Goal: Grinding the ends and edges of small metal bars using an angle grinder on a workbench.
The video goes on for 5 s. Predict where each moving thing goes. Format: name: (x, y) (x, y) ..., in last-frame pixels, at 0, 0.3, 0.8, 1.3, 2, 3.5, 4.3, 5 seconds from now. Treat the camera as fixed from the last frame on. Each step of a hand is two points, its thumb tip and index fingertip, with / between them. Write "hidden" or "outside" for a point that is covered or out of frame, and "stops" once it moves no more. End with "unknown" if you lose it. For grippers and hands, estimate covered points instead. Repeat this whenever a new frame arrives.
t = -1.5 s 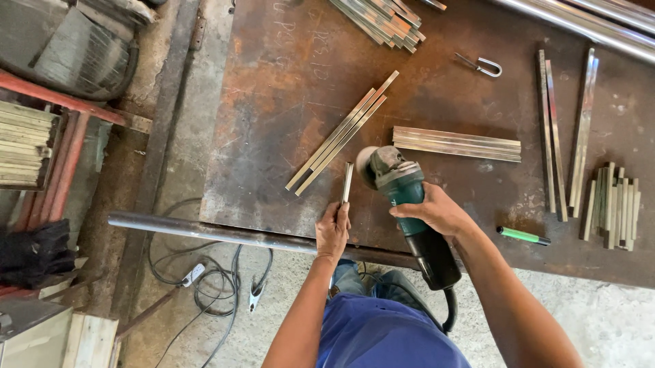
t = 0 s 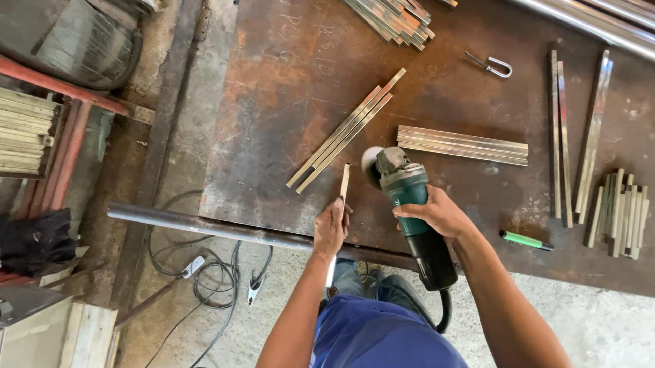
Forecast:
left hand: (338, 202)/(351, 215) (335, 199)/(350, 209) (279, 199)/(301, 196) (369, 208)/(357, 202) (354, 201)/(351, 206) (354, 204)/(344, 206) (346, 201)/(348, 209) (346, 169)/(347, 191)
right hand: (395, 214)/(403, 205) (383, 215)/(392, 204) (407, 210)/(419, 205) (427, 221)/(441, 213) (396, 234)/(408, 221) (395, 224)/(405, 214) (392, 223)/(403, 213) (421, 231)/(432, 226)

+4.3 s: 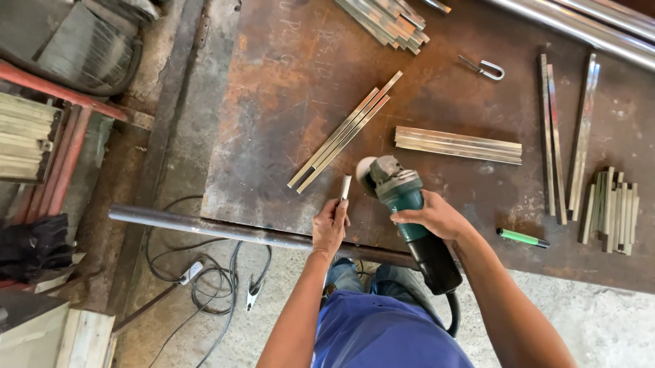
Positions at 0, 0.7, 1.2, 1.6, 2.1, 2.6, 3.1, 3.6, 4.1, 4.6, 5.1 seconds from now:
left hand: (346, 202)/(347, 209) (345, 170)/(347, 192) (401, 130)/(408, 109) (440, 152)/(440, 141) (400, 185)/(400, 176) (350, 167)/(327, 141) (378, 193)/(374, 178) (381, 186)/(373, 198) (367, 193)/(366, 205) stops
right hand: (390, 222)/(401, 212) (419, 230)/(430, 226) (470, 246)/(481, 246) (506, 258)/(501, 258) (504, 246)/(504, 242) (477, 222)/(474, 218) (457, 221)/(471, 220) (435, 213)/(450, 209) (425, 212)/(438, 206) (412, 202)/(423, 197) (416, 197)/(428, 192)

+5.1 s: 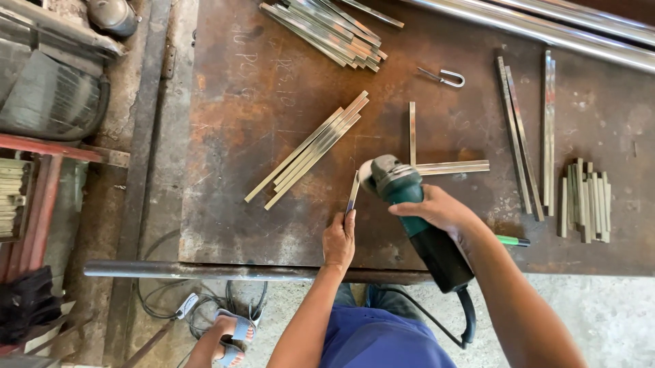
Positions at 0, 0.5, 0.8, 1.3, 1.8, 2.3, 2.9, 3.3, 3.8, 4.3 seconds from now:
left hand: (352, 214)/(349, 223) (350, 215)/(351, 220) (351, 216)/(351, 227) (352, 216)/(348, 224) (342, 214)/(354, 221) (345, 215)/(354, 223) (295, 228)/(311, 240) (363, 226)/(350, 223) (346, 216)/(340, 216) (352, 217)/(340, 213)
right hand: (392, 213)/(405, 206) (383, 222)/(394, 215) (392, 217)/(405, 215) (382, 223)/(394, 219) (390, 221)/(403, 219) (384, 226)/(397, 223) (423, 226)/(436, 224) (418, 233)/(432, 227) (393, 237)/(404, 230) (393, 233)/(404, 228)

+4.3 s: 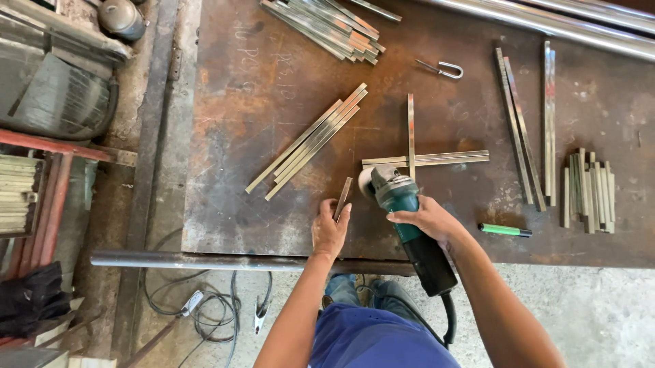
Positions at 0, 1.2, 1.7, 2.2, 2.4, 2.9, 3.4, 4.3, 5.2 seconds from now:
left hand: (349, 207)/(337, 204) (350, 209)/(337, 209) (341, 206)/(340, 210) (337, 205)/(345, 212) (335, 172)/(334, 184) (413, 155)/(405, 153) (374, 216)/(367, 201) (365, 209)/(362, 219) (359, 196)/(367, 222)
right hand: (388, 220)/(400, 216) (390, 215)/(399, 214) (381, 219)/(392, 216) (381, 221)/(393, 218) (410, 219)/(421, 219) (473, 223)/(483, 226) (458, 225)/(467, 221) (417, 236)/(427, 224) (425, 231)/(435, 221)

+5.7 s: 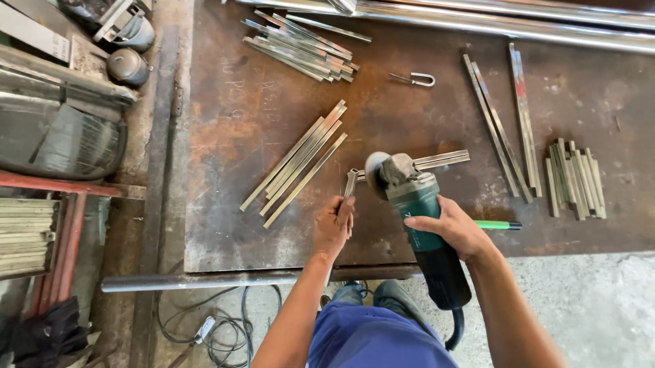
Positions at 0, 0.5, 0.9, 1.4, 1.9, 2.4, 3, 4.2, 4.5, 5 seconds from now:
left hand: (352, 198)/(353, 215) (338, 196)/(353, 211) (338, 189)/(358, 213) (379, 197)/(381, 202) (357, 219)/(333, 219) (338, 251)/(332, 252) (342, 281)/(349, 286) (338, 280)/(343, 288) (333, 279)/(335, 286) (326, 278)/(335, 287)
right hand: (404, 225)/(413, 214) (398, 226)/(408, 214) (398, 225)/(407, 215) (438, 212)/(444, 201) (474, 217)/(480, 211) (450, 260)/(451, 242) (394, 302)/(401, 279) (374, 300)/(382, 275) (379, 295)/(388, 274) (369, 299)/(375, 276)

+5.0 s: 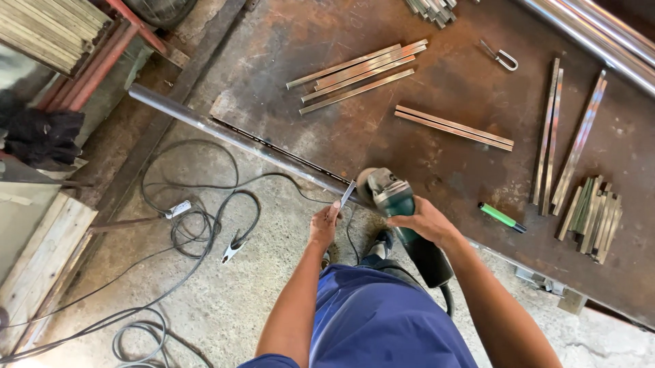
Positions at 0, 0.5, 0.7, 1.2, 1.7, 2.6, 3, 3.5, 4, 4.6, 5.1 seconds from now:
left hand: (339, 205)/(341, 219) (336, 200)/(339, 214) (337, 199)/(341, 219) (405, 95)/(392, 87) (415, 137)/(426, 125) (403, 182)/(389, 173) (343, 220)/(342, 227) (345, 216)/(340, 225) (336, 214)/(335, 232) (335, 211)/(333, 229) (331, 207)/(334, 231)
right hand: (384, 223)/(395, 211) (380, 222)/(390, 209) (399, 219)/(408, 209) (474, 226)/(483, 219) (498, 229)/(508, 224) (465, 243)/(480, 235) (410, 232)/(422, 222) (400, 228)/(412, 218) (384, 225)/(395, 214) (395, 221)/(405, 210) (395, 222)/(406, 211)

